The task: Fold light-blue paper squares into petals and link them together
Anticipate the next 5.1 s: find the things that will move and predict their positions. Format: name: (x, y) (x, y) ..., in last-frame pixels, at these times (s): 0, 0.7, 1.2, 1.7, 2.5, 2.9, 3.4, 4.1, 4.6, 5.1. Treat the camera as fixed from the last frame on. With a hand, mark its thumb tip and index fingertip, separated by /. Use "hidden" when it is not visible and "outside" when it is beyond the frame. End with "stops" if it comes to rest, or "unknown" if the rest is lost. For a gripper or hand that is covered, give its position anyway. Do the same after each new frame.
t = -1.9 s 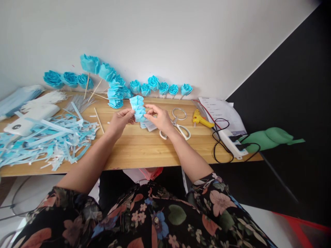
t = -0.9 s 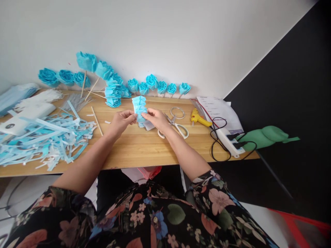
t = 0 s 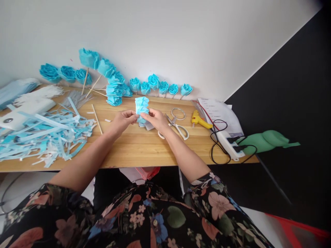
light-blue folded petal chain: (142, 110) (143, 109) (141, 111) (143, 112) (143, 115) stops

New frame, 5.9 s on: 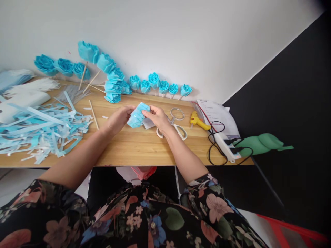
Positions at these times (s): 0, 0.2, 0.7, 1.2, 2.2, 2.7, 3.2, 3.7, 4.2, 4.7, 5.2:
light-blue folded petal chain: (138, 116) (137, 118) (139, 120) (138, 119) (139, 122) (141, 122) stops
right hand: (141, 111)/(143, 113) (140, 114)/(142, 115) (138, 113)/(142, 116) (143, 108)/(142, 113) (143, 107)/(141, 113) (142, 109)/(142, 114) (145, 105)/(144, 114) (148, 103)/(146, 113) (145, 105)/(146, 114) (141, 110)/(146, 116) (145, 105)/(145, 114)

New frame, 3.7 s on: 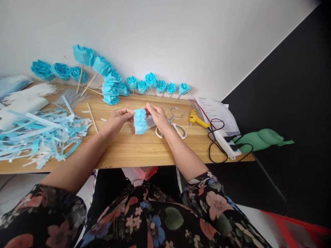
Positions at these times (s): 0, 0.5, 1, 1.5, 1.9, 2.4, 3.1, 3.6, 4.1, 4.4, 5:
right hand: (146, 104)/(144, 113) (143, 106)/(144, 115) (139, 111)/(145, 116) (142, 106)/(143, 115) (144, 104)/(145, 116) (141, 108)/(145, 117) (140, 108)/(145, 117) (142, 108)/(142, 116) (141, 109)/(141, 114) (140, 110)/(140, 116) (138, 110)/(142, 117)

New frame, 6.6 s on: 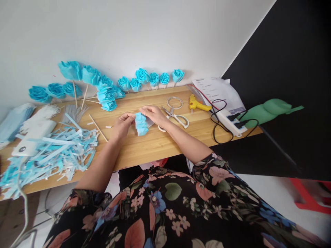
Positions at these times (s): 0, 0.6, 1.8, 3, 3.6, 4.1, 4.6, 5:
light-blue folded petal chain: (141, 124) (142, 124) (142, 123) (141, 119) (139, 117) (138, 114) (137, 114) (135, 111)

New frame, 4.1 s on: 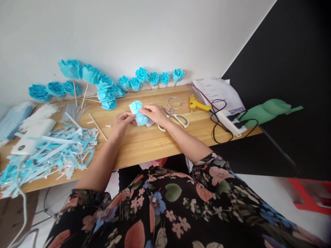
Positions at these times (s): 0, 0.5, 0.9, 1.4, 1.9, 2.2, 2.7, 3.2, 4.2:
light-blue folded petal chain: (138, 113) (137, 113) (135, 110) (135, 110) (135, 110) (136, 108) (131, 107) (129, 104) (143, 96)
left hand: (136, 114)/(134, 118) (134, 114)/(133, 117) (131, 111)/(133, 117) (135, 115)/(133, 119) (136, 114)/(134, 119) (137, 115)/(135, 120) (134, 114)/(130, 117) (133, 113)/(130, 116) (117, 111)/(116, 112)
right hand: (139, 110)/(145, 116) (139, 110)/(144, 116) (138, 112)/(144, 116) (139, 109)/(144, 117) (139, 113)/(139, 113) (140, 112)/(140, 112) (141, 107)/(136, 104) (140, 114)/(135, 102) (149, 99)/(146, 93)

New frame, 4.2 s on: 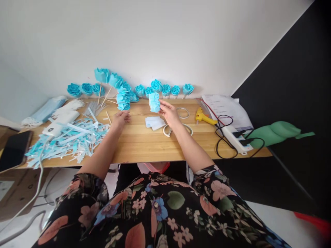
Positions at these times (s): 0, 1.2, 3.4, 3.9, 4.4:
light-blue folded petal chain: (154, 103) (140, 109) stops
white-handled scissors: (177, 127) (177, 127) (176, 127) (180, 131) (187, 128)
pile of blue and white paper strips: (70, 141) (70, 141) (70, 138) (80, 134) (92, 131)
left hand: (130, 112)/(129, 113) (128, 119)/(130, 120) (104, 131)/(108, 131) (114, 131)/(117, 128) (126, 132)/(129, 125)
right hand: (159, 105)/(157, 101) (161, 108)/(157, 105) (169, 136)/(166, 130) (173, 142)/(171, 135) (177, 131)/(175, 126)

